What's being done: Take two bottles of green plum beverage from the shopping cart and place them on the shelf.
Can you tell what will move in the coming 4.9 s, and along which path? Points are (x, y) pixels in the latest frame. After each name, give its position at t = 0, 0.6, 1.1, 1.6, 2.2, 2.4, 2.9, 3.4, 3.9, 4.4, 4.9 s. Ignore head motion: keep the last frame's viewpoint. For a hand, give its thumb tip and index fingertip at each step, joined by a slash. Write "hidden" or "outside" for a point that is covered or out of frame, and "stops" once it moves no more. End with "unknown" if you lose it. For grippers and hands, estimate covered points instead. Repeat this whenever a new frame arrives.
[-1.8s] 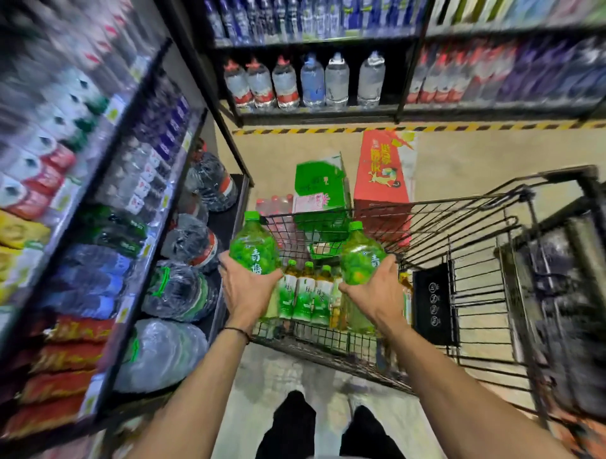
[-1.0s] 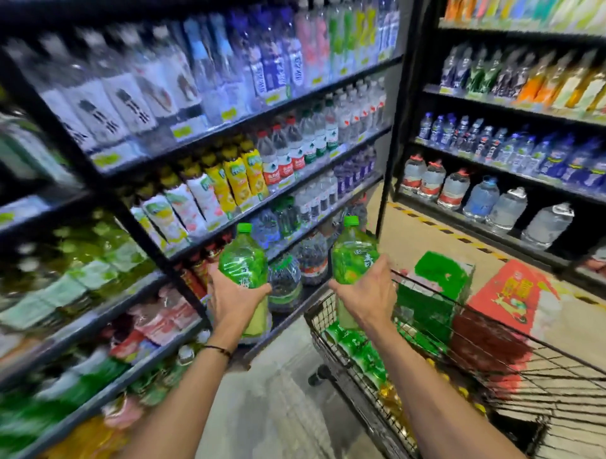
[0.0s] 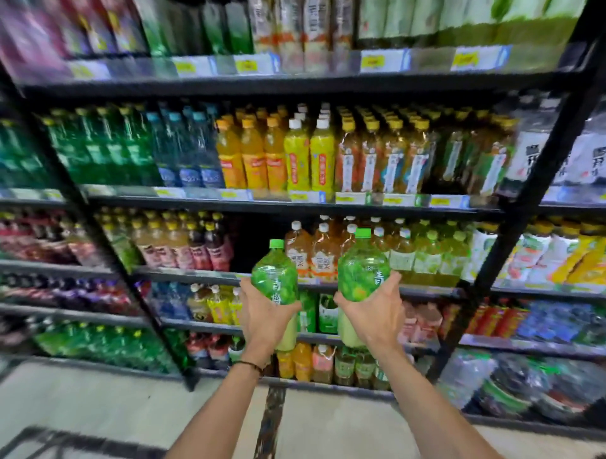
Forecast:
large green plum drink bottle: (276, 293) (229, 275) (213, 272) (204, 267) (214, 254) (212, 256) (212, 258) (217, 258) (222, 260) (234, 247) (242, 246)
large green plum drink bottle: (362, 284) (287, 268) (266, 279) (260, 258) (262, 246) (264, 245) (268, 249) (265, 250) (274, 252) stops
left hand: (303, 301)/(251, 280) (251, 276)/(210, 267) (227, 275)/(199, 261) (218, 272)/(195, 257) (227, 261)/(205, 243) (225, 263)/(204, 245) (227, 264)/(205, 247) (232, 264)/(208, 250) (237, 265)/(212, 253) (249, 252)/(224, 239) (258, 257)/(233, 236)
right hand: (334, 294)/(383, 277) (263, 269)/(302, 253) (235, 276)/(278, 264) (232, 253)/(268, 243) (241, 241)/(273, 224) (244, 241)/(276, 227) (246, 249)/(275, 233) (248, 250)/(259, 224) (256, 253)/(267, 229) (281, 298)/(289, 276) (290, 310)/(292, 282)

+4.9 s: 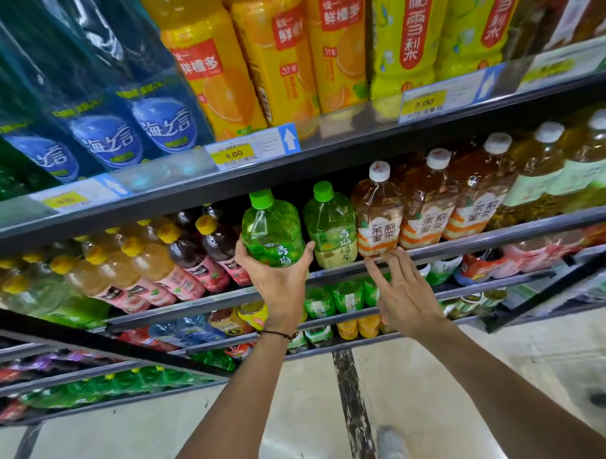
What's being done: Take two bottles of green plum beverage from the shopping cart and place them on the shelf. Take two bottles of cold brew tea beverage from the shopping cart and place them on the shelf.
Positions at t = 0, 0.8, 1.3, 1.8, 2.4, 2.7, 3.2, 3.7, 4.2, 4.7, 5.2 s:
left hand: (313, 250)/(252, 229) (312, 238)/(248, 228) (314, 249)/(251, 238) (309, 260)/(252, 238) (299, 296)/(278, 272) (342, 323)/(333, 290) (599, 392)/(568, 341) unknown
right hand: (389, 310)/(375, 264) (384, 306)/(374, 262) (386, 300)/(375, 261) (380, 298)/(375, 262) (379, 302)/(374, 262) (407, 296)/(402, 263) outside unknown

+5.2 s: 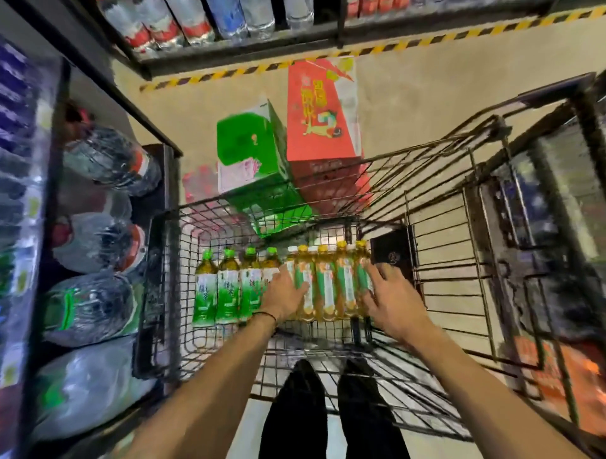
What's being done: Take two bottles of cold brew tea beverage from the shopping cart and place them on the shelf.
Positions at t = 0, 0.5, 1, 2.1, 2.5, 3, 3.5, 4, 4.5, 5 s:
yellow-capped cold brew tea bottle: (304, 282) (304, 282) (304, 282) (251, 291) (246, 291) (232, 298) (158, 272) outside hidden hidden
yellow-capped cold brew tea bottle: (326, 282) (326, 282) (326, 282) (319, 279) (305, 282) (303, 269) (274, 235) outside hidden hidden
left hand: (308, 282)/(283, 264) (320, 285)/(297, 278) (319, 285)/(295, 278) (262, 291)/(247, 288) (265, 296)/(249, 285) (247, 307)/(228, 284) (193, 273)/(162, 257) outside unknown
right hand: (363, 290)/(365, 261) (357, 296)/(358, 274) (347, 303)/(347, 285) (306, 310)/(324, 282) (288, 296)/(316, 279) (285, 286)/(309, 263) (246, 252)/(277, 235) outside unknown

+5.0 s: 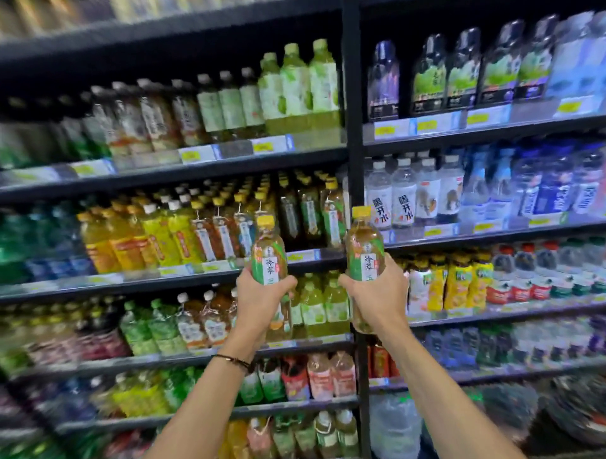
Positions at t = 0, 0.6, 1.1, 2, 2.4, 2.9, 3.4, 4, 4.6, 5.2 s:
yellow-capped cold brew tea bottle: (271, 276) (244, 238) (250, 236) (251, 228) (249, 227) (256, 224) (279, 204) (294, 215) (293, 214) (286, 213)
yellow-capped cold brew tea bottle: (365, 267) (311, 223) (305, 209) (302, 219) (309, 217) stops
left hand: (294, 282)/(274, 267) (267, 243)/(251, 228) (272, 245)/(257, 230) (271, 233)/(257, 220) (270, 234)/(257, 221) (278, 227)/(261, 217) (302, 209)/(270, 188) (311, 221)/(281, 201) (307, 219)/(280, 198) (288, 229)/(287, 199)
right hand: (338, 277)/(361, 270) (286, 228)/(312, 213) (285, 216)/(307, 202) (290, 230)/(299, 190) (303, 236)/(305, 198) (302, 235)/(307, 202) (318, 264)/(321, 245) stops

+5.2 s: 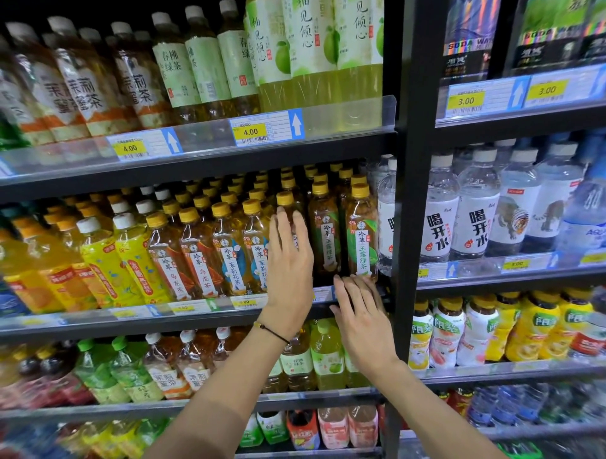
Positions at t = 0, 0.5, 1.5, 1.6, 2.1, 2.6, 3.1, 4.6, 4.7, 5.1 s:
left hand: (293, 256)/(291, 213) (292, 251)/(295, 207) (357, 435)/(352, 397) outside/(407, 437) unknown
right hand: (337, 304)/(343, 277) (338, 305)/(343, 278) outside/(452, 425) outside unknown

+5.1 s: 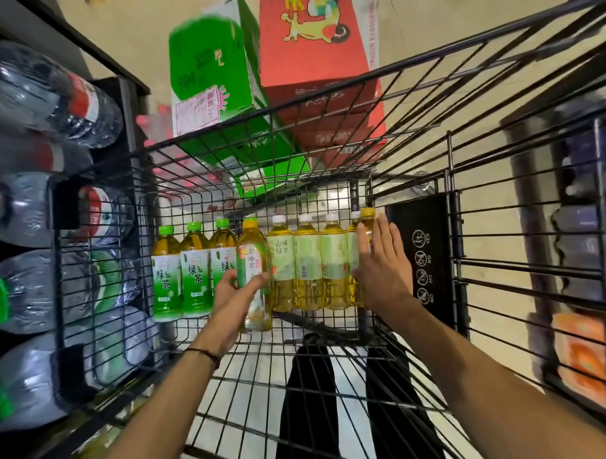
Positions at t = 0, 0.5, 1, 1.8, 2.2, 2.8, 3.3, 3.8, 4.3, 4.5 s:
yellow-capped cold brew tea bottle: (254, 274) (249, 270) (212, 270) hidden hidden hidden hidden hidden hidden hidden
yellow-capped cold brew tea bottle: (369, 254) (353, 257) (335, 248) hidden hidden hidden hidden hidden hidden hidden
left hand: (270, 277)/(256, 270) (262, 273)/(254, 265) (239, 280)/(213, 264) unknown
right hand: (350, 267)/(365, 221) (331, 267)/(372, 245) (310, 262)/(341, 232) unknown

